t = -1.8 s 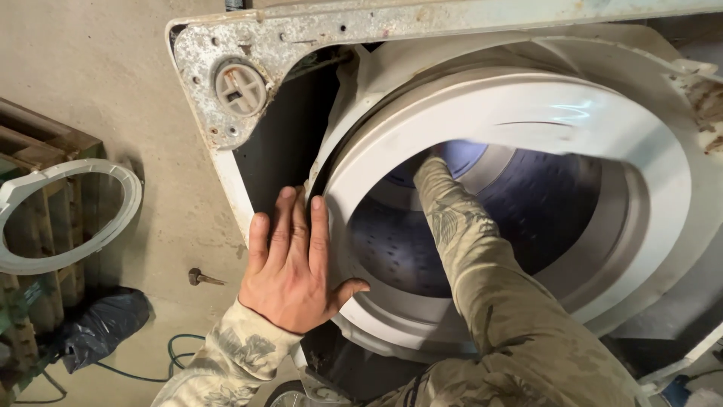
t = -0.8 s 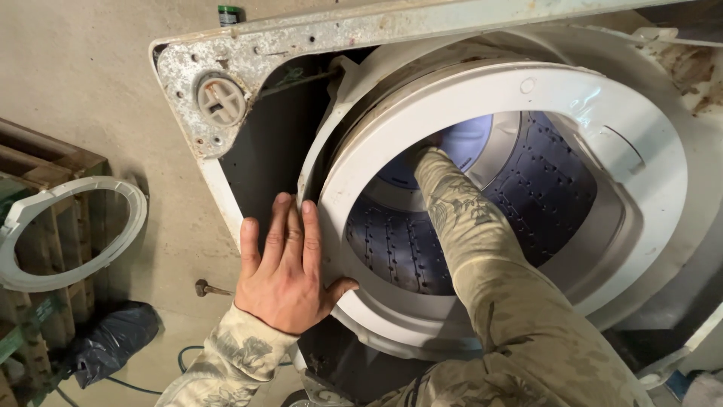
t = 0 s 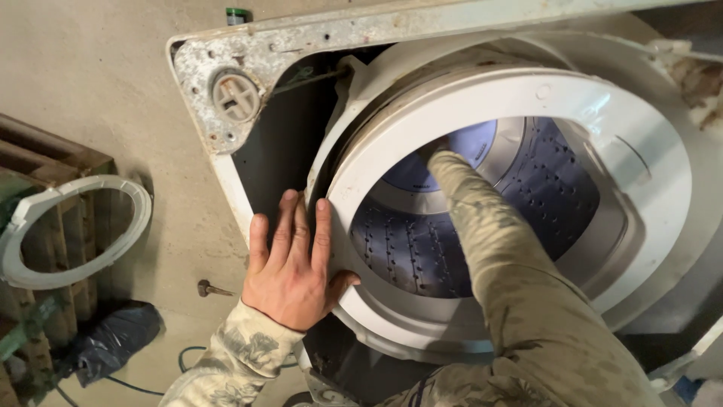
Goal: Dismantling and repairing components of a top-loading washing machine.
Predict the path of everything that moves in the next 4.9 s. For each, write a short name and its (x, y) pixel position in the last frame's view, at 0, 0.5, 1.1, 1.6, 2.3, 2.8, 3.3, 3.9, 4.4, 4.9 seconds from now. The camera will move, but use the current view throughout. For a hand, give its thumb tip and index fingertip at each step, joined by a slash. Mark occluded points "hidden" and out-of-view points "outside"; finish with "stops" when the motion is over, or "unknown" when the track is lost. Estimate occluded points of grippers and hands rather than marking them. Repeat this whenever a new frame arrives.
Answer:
white-rimmed perforated washer drum: (499, 208) (492, 203) (498, 200) (509, 210) (504, 246) stops
blue pulsator disc: (438, 142) (434, 137) (444, 139) (453, 138) (438, 134) stops
left hand: (354, 276)/(318, 198) (349, 274)/(311, 206) (351, 269)/(313, 202) (357, 271)/(322, 193) (348, 288)/(315, 219) (362, 275)/(327, 215) (378, 266)/(335, 204) (367, 280)/(338, 196) (362, 273)/(337, 190) (357, 246)/(333, 182)
right hand: (418, 140)/(419, 125) (417, 145)/(416, 125) (408, 171)/(400, 149) (426, 198)/(425, 191) (401, 203)/(399, 192) (532, 315)/(551, 299) (581, 300)/(655, 282) (573, 286)/(632, 263) (572, 286)/(623, 266) (565, 285)/(625, 262)

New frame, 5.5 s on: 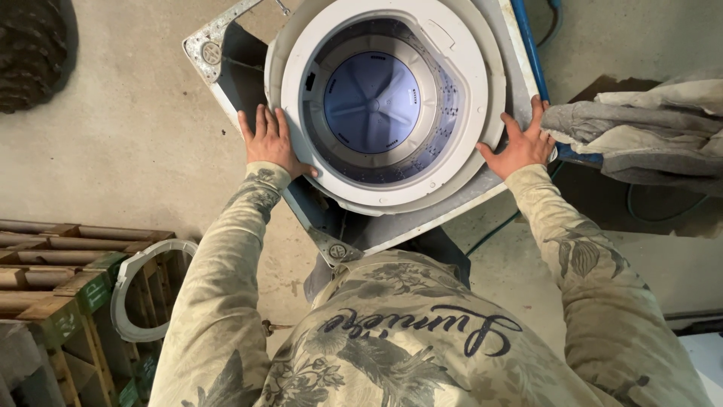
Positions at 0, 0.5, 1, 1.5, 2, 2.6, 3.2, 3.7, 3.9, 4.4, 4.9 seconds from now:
white-rimmed perforated washer drum: (384, 98) (374, 103) (384, 111) (406, 132) (438, 154) (439, 160) (426, 157) (402, 141) (409, 128) (407, 130) (412, 122)
blue pulsator disc: (372, 103) (372, 103) (372, 103) (372, 103) (384, 131) (386, 138) (382, 141) (374, 136) (381, 124) (378, 134) (378, 131)
left hand: (316, 177)/(273, 108) (298, 189)/(272, 116) (297, 191)/(270, 115) (300, 185)/(263, 121) (302, 171)/(268, 120) (300, 169)/(268, 128) (290, 145)/(269, 122) (290, 138)/(263, 123) (298, 141)/(264, 120) (304, 159)/(274, 122) (308, 160)/(278, 120)
right hand: (480, 150)/(502, 118) (441, 194)/(440, 161) (347, 204)/(368, 187) (387, 73)/(387, 90) (386, 121)/(400, 126) (397, 127)/(406, 132) (385, 121)/(394, 128) (396, 140)/(405, 147) (394, 147)/(404, 156) (390, 155)/(399, 163) (386, 158)/(395, 167)

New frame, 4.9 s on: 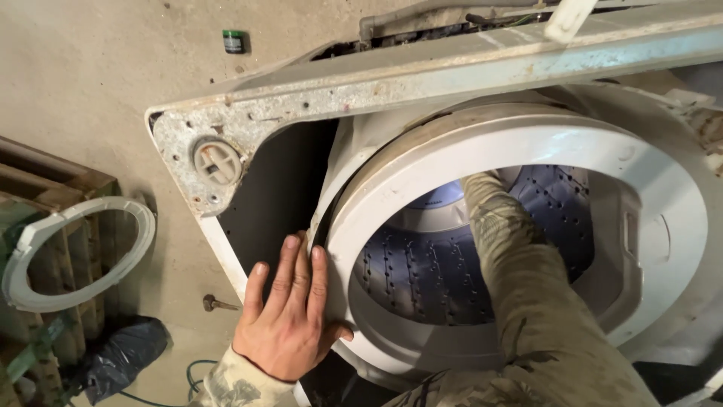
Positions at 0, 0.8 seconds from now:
white-rimmed perforated washer drum: (508, 246) (492, 248)
blue pulsator disc: (438, 190) (426, 199)
left hand: (352, 325)/(317, 247) (347, 305)/(304, 243)

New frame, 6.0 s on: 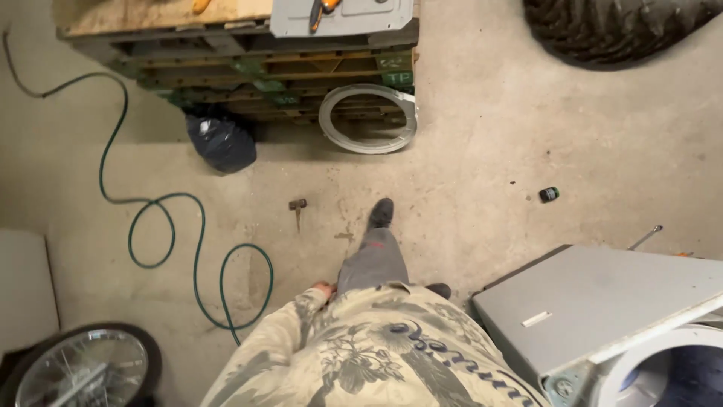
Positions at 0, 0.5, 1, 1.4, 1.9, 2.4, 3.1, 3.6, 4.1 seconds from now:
white plastic tub cover ring: (368, 119) (366, 96) (398, 148) (396, 179) (528, 201) outside outside outside outside
left hand: (340, 280)/(331, 286) (356, 137)/(339, 120) (372, 171)/(375, 163) (349, 188)/(359, 188) (421, 209)/(460, 173) outside outside outside outside

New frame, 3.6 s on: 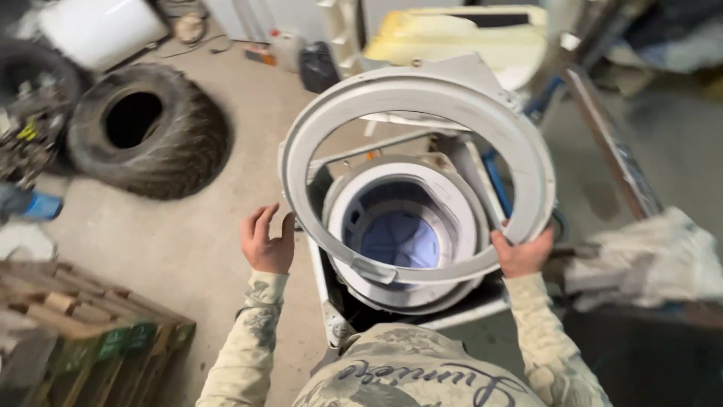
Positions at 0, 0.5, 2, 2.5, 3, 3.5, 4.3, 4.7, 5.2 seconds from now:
white plastic tub cover ring: (417, 172) (299, 200) (307, 193) (375, 206) (390, 212) (392, 203) (401, 182) (409, 179) (409, 186)
left hand: (293, 214)/(273, 201) (196, 193)/(193, 176) (214, 282)/(208, 264) (298, 255)/(289, 234) (311, 255)/(306, 230) (315, 244)/(305, 222) (341, 201)/(324, 162) (336, 186)/(336, 152) (334, 190)/(334, 156)
right hand: (495, 230)/(532, 207) (404, 222)/(426, 187) (427, 226)/(449, 191) (464, 242)/(490, 226) (462, 248)/(486, 228) (456, 245)/(482, 235) (448, 246)/(474, 242) (452, 244)/(478, 240) (449, 249)/(476, 246)

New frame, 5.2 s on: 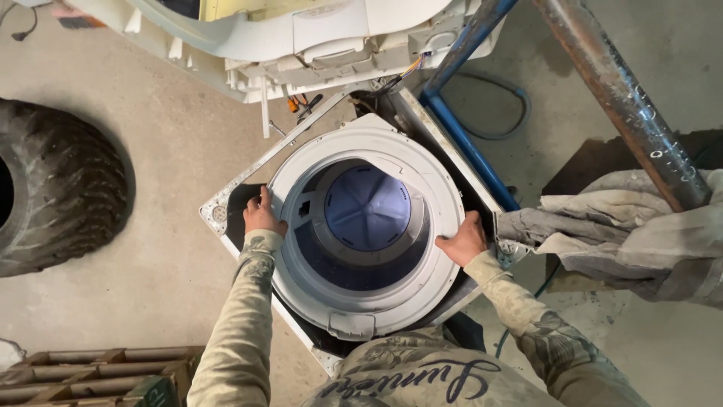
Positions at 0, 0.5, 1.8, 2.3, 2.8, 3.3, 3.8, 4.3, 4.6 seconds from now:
left hand: (284, 223)/(263, 184) (326, 189)/(300, 141) (371, 162)/(352, 124) (369, 162)/(367, 116) (374, 163)/(369, 117) (370, 157)/(366, 112) (304, 225)/(259, 190) (297, 246)/(255, 223) (299, 244)/(260, 220)
right hand: (438, 236)/(466, 219) (412, 176)/(426, 150) (407, 144)/(410, 139) (407, 150)/(411, 139) (410, 146)/(409, 135) (430, 170)/(437, 153) (459, 210)/(465, 206) (455, 174)/(461, 171) (458, 172)/(462, 171)

